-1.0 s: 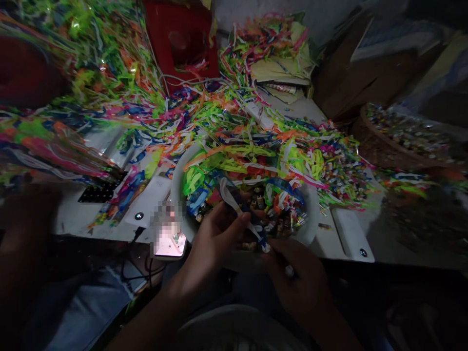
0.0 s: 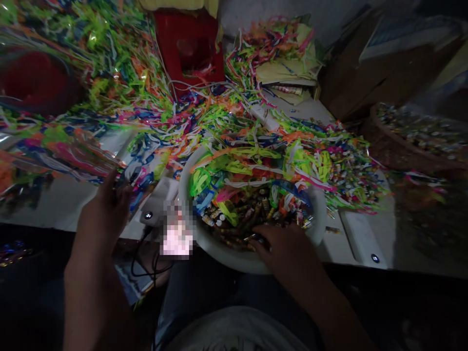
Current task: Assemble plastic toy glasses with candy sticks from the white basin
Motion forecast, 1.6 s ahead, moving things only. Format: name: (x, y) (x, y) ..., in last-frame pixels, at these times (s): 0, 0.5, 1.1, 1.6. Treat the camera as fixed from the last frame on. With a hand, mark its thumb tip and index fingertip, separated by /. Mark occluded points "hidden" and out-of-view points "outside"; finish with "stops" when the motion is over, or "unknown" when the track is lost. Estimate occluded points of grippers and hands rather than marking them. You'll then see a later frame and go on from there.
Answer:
left hand: (138, 188)/(122, 171) (219, 211)/(232, 198) (231, 198)/(239, 189) (221, 197)/(226, 187)
right hand: (255, 239)/(254, 234) (260, 243)/(256, 238) (286, 234)/(276, 239) (297, 230)/(286, 235)

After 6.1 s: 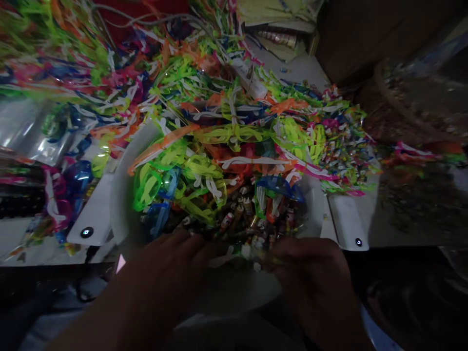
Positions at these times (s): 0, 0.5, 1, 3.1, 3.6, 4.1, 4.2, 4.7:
green and white toy glasses: (223, 258) (220, 247) (206, 222) hidden hidden hidden hidden hidden
left hand: (188, 270)/(220, 261) (238, 236)/(226, 226) (231, 230)/(210, 203) unknown

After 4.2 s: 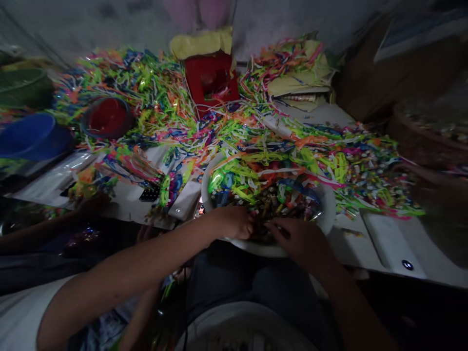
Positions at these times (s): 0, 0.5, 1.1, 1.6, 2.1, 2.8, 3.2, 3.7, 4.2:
smartphone with lit screen: (200, 209) (200, 209) (204, 241) (204, 232) (205, 231) (204, 227) (200, 219) (193, 213) (197, 219)
left hand: (244, 229)/(239, 238) (248, 218)/(246, 219) (206, 246)/(201, 234) (194, 245)/(189, 231) (193, 246)/(197, 233) (196, 245)/(197, 229) (195, 230)/(188, 213) (211, 229)/(196, 207) (202, 233)/(194, 215)

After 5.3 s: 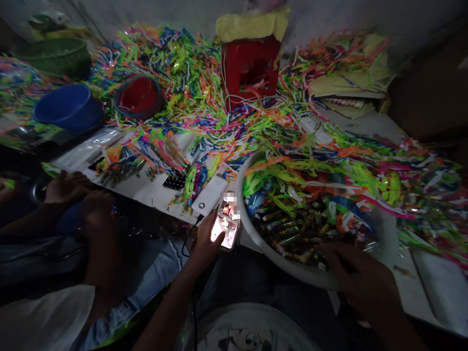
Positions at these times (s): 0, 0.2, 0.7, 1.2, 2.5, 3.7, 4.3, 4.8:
smartphone with lit screen: (227, 222) (227, 222) (229, 223) (247, 237) stops
blue and white toy glasses: hidden hidden hidden (261, 201) (288, 209) (286, 211) (296, 231) hidden
wrapped candy stick: hidden hidden hidden hidden (327, 254) (316, 251) hidden hidden
left hand: (222, 232)/(217, 212) (222, 231)/(216, 212) (218, 227)/(215, 210) (260, 210)/(259, 202) (313, 218)/(301, 217) (308, 220)/(303, 216) (333, 249)/(330, 245) (202, 185)/(192, 168)
right hand: (324, 250)/(321, 246) (325, 250)/(321, 246) (316, 249)/(312, 245) (297, 253)/(296, 252) (322, 257)/(315, 250) (307, 250)/(308, 253) (312, 262)/(299, 242) (300, 256)/(298, 250)

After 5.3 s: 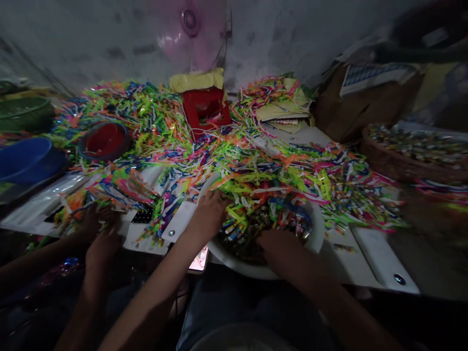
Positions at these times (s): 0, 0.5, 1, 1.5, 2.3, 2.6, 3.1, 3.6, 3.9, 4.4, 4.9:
lime and white toy glasses: hidden (223, 212) (234, 219) (235, 219) (207, 220) (185, 209) (153, 192) hidden hidden hidden hidden
green and white toy glasses: hidden hidden hidden hidden hidden hidden hidden hidden (215, 188) (211, 198) (245, 216)
wrapped candy stick: hidden (270, 247) (269, 240) (263, 243) (239, 239) (219, 225) hidden hidden hidden hidden hidden
left hand: (226, 213)/(234, 203) (233, 210)/(231, 211) (242, 218)/(237, 213) (242, 219)/(237, 217) (223, 224)/(220, 231) (202, 213)/(201, 202) (161, 199)/(158, 197) (225, 214)/(231, 206) (218, 206)/(215, 191) (218, 209)/(215, 206) (243, 233)/(247, 224)
right hand: (269, 248)/(260, 251) (266, 244)/(272, 251) (270, 242)/(261, 240) (256, 245)/(256, 239) (232, 242)/(230, 247) (215, 230)/(218, 240) (255, 258)/(258, 253) (255, 251)/(254, 249) (256, 252)/(258, 251) (253, 256)/(249, 254) (271, 252)/(264, 244)

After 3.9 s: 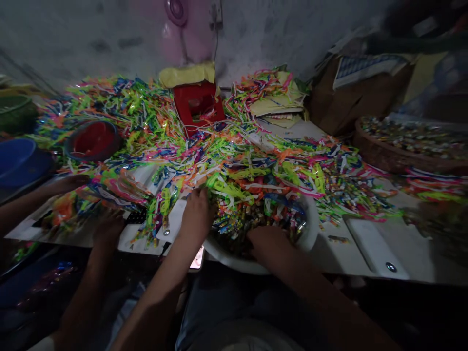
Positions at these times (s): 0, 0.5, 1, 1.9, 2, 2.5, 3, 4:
green and white toy glasses: (208, 185) (204, 196) (239, 212) (229, 212) (229, 212) (231, 214) (233, 215) (134, 195)
wrapped candy stick: hidden hidden (278, 248) (267, 240) (266, 239) (262, 238) (262, 236) hidden
left hand: (212, 204)/(209, 188) (211, 207)/(209, 204) (237, 230)/(242, 221) (238, 216)/(236, 218) (236, 214)/(230, 220) (240, 216)/(230, 227) (241, 218)/(235, 227) (151, 202)/(147, 202)
right hand: (252, 248)/(254, 247) (248, 252)/(245, 250) (265, 247)/(259, 240) unknown

